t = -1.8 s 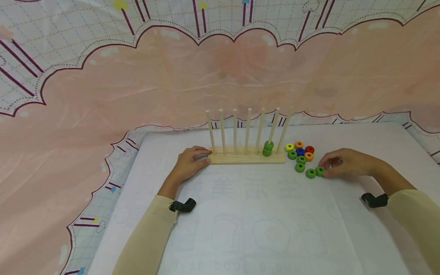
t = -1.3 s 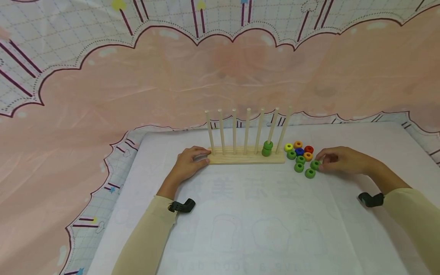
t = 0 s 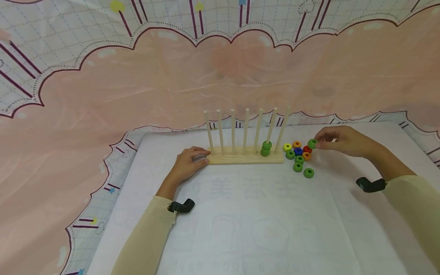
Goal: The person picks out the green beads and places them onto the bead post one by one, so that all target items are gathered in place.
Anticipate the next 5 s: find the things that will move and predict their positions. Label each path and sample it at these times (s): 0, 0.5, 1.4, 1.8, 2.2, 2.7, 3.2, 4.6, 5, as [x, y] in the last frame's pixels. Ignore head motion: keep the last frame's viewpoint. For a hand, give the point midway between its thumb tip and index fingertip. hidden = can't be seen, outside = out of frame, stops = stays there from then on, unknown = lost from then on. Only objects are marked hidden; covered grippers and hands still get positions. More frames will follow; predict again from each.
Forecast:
green wooden bead: [312, 144] [306, 131] [299, 104] [283, 100] [276, 103] [276, 107] [274, 110] [267, 141] [267, 141]
right hand: [309, 144] [303, 132] [296, 105] [281, 101] [274, 103] [273, 107] [272, 110] stops

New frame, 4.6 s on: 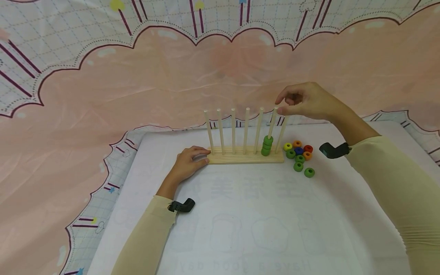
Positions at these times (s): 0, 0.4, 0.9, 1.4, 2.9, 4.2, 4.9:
green wooden bead: [310, 173] [310, 173] [310, 173] [310, 173] [310, 173] [307, 154] [305, 144]
right hand: [272, 109] [274, 110] [289, 123] [302, 147] [305, 174] [304, 157] [301, 146]

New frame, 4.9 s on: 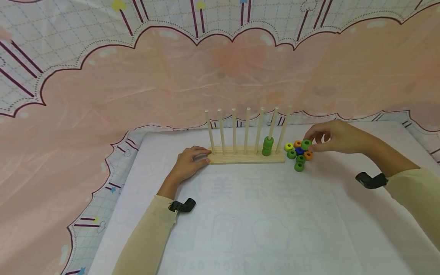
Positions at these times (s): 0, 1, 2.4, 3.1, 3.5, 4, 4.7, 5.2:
green wooden bead: [306, 144] [306, 120] [277, 105] [275, 111] [275, 111] [269, 136] stops
right hand: [302, 146] [300, 121] [272, 105] [271, 112] [271, 112] [271, 110] [286, 128] [288, 143]

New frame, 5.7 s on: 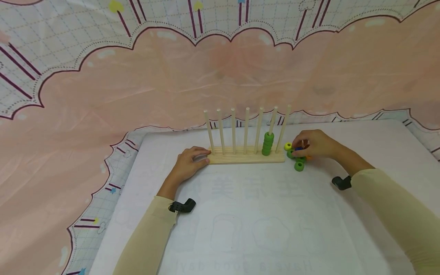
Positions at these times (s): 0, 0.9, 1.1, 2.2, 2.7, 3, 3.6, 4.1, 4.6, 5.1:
green wooden bead: [291, 154] [292, 153] [292, 152] [300, 139] [304, 134] [306, 130] [307, 121] [306, 109] [296, 100] [283, 102]
right hand: [287, 152] [287, 154] [288, 153] [295, 141] [299, 136] [301, 132] [302, 121] [301, 109] [291, 100] [277, 102]

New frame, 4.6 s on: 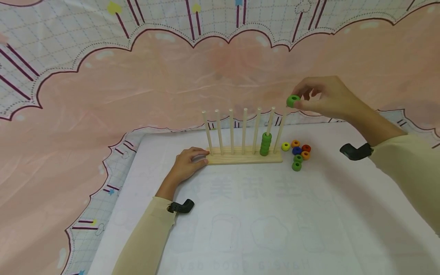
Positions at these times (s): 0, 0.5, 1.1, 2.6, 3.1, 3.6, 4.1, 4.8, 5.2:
green wooden bead: [293, 101] [280, 103] [273, 108] [272, 113] [268, 133] stops
right hand: [288, 101] [275, 103] [269, 108] [267, 113] [269, 114] [282, 121] [290, 134] [295, 152] [294, 156]

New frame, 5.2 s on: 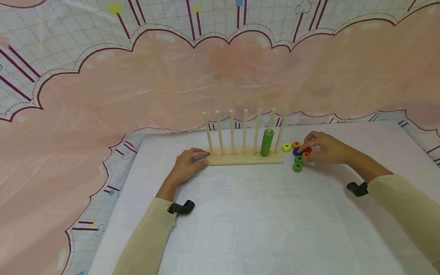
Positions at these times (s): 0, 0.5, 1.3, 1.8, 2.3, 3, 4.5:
green wooden bead: [298, 160] [298, 160] [299, 159] [301, 155] [301, 149] [304, 135] [285, 100]
right hand: [295, 157] [294, 160] [294, 161] [296, 158] [297, 151] [299, 138] [280, 101]

